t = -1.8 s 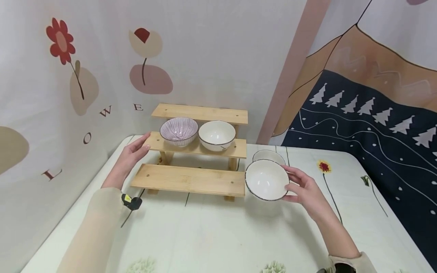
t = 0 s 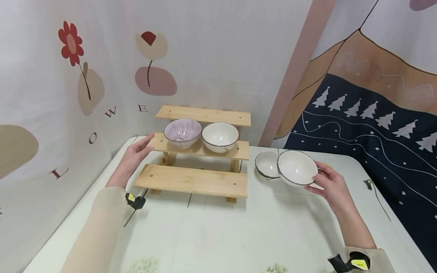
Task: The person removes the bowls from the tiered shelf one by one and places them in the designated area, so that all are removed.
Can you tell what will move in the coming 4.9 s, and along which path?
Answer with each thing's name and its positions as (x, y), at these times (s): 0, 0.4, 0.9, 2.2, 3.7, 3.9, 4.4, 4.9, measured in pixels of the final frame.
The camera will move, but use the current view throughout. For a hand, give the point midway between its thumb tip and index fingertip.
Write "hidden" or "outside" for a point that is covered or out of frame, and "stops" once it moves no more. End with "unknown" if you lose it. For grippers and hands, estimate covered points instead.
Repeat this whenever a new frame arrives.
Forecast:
right hand: (308, 168) (311, 167) (316, 168) (316, 173) stops

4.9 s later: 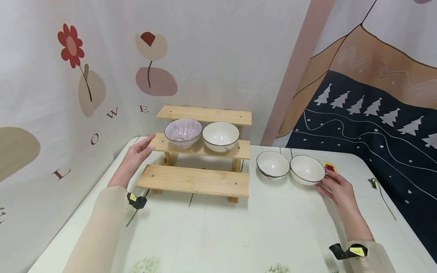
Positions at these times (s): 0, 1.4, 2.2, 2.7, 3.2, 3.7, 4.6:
right hand: (319, 174) (328, 172) (327, 170) (321, 170) (321, 170) (315, 168) (262, 156)

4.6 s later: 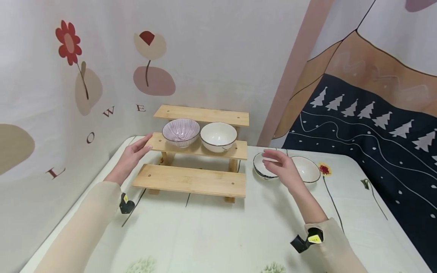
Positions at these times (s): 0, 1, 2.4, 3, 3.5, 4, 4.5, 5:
white bowl with dark rim: (218, 136) (218, 136) (218, 136) (218, 136) (218, 137) (223, 139) (228, 142) (232, 148)
right hand: (259, 156) (236, 144) (226, 134) (227, 133) (228, 134) (233, 136) (238, 139) (242, 143)

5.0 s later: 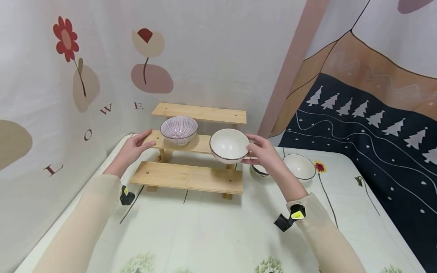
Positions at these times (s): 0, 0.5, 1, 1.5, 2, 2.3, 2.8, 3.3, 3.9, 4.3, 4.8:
white bowl with dark rim: (229, 146) (234, 153) (242, 160) (249, 166) (257, 172) (261, 176) (266, 181) (268, 187) (270, 191) stops
right hand: (240, 141) (245, 147) (252, 154) (258, 159) (267, 166) (271, 170) (276, 176) (277, 181) (279, 186) stops

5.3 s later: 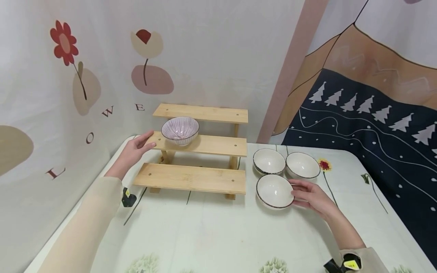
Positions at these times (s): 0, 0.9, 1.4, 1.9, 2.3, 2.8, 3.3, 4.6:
right hand: (284, 187) (284, 179) (284, 173) (283, 168) (283, 163) (281, 160) (276, 157) (249, 146)

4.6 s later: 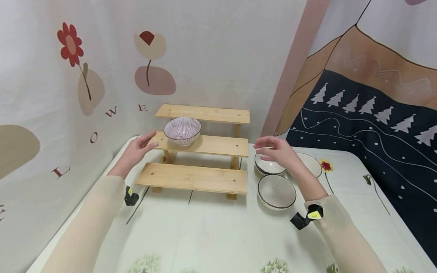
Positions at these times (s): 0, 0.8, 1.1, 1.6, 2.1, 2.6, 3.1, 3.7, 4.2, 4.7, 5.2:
right hand: (251, 146) (238, 143) (234, 142) (227, 142) (215, 141) (201, 138) (191, 133) (185, 128) (183, 126) stops

